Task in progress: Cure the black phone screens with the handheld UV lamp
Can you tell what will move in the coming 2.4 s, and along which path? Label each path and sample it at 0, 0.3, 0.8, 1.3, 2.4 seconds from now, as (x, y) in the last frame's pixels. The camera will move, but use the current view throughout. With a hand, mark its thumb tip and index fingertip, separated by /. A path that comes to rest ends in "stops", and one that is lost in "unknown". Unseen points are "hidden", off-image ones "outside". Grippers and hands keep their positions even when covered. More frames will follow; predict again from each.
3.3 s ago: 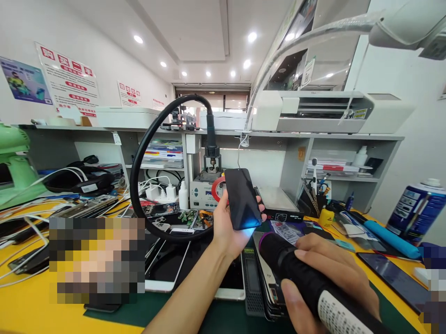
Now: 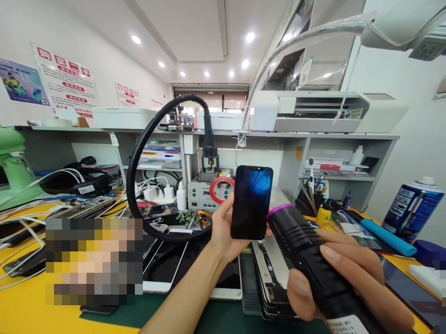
black phone screen: (252, 202) (250, 201) (247, 199) (260, 198) hidden
black handheld UV lamp: (317, 274) (320, 275) (346, 268) (338, 210) (321, 204)
left hand: (234, 192)/(261, 194) (233, 191)/(261, 195) (232, 187)/(257, 192) (265, 206)/(251, 204) (284, 250)/(243, 233)
right hand: (290, 257)/(334, 255) (288, 254)/(315, 241) (300, 240)/(315, 228) (311, 198)/(317, 199) (295, 201)/(303, 197)

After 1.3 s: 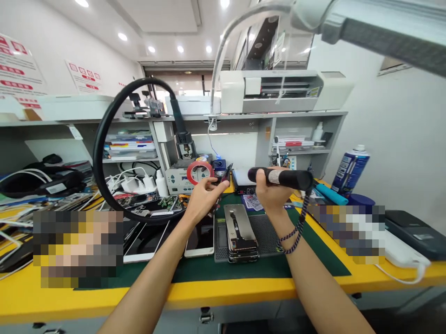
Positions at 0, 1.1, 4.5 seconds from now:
black phone screen: (226, 176) hidden (9, 249)
black handheld UV lamp: (280, 177) (278, 175) (266, 181)
left hand: (227, 182)/(220, 182) (241, 213)/(214, 207) (35, 259)/(14, 265)
right hand: (261, 170)/(267, 171) (257, 176)/(266, 171) (246, 181)/(252, 180)

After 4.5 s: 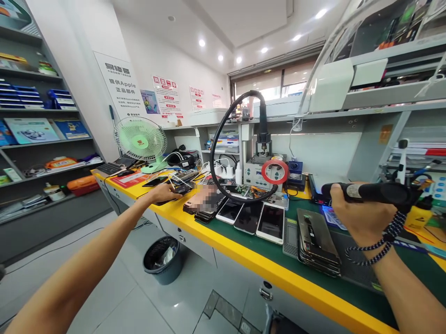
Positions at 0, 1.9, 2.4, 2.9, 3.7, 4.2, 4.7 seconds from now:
black handheld UV lamp: (369, 193) hidden (315, 188) stops
left hand: (184, 196)/(176, 195) (206, 226)/(212, 221) (282, 254)/(282, 243) (327, 235)/(312, 229) (319, 228)/(310, 230) (331, 229)/(324, 232) (328, 223)/(326, 228)

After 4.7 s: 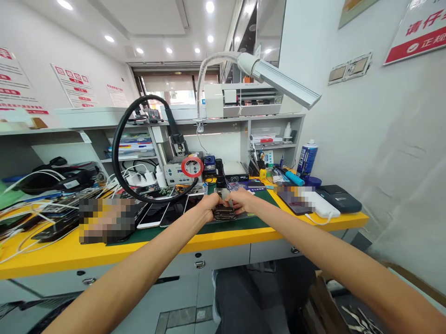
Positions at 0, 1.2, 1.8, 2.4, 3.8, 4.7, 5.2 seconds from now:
stack of phone screens: (224, 207) (128, 255) (9, 279) (44, 249) (14, 265) (37, 251) (28, 261)
left hand: (225, 192)/(226, 196) (118, 267)/(127, 257) outside (20, 255)/(27, 253) outside (12, 253)/(25, 254) outside/(3, 268)
right hand: (224, 193)/(226, 198) (135, 237)/(138, 236) (92, 263)/(98, 267) (166, 229)/(169, 239) (166, 236)/(171, 245) stops

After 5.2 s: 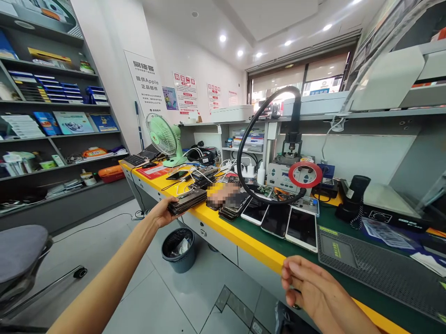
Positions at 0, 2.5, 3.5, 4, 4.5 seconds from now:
black phone screen: (202, 179) (202, 179) (203, 177) (214, 190) (242, 219)
stack of phone screens: (188, 201) (205, 192) (200, 187) stops
left hand: (180, 199)/(181, 199) (205, 187)/(201, 188) (203, 180)/(201, 179) unknown

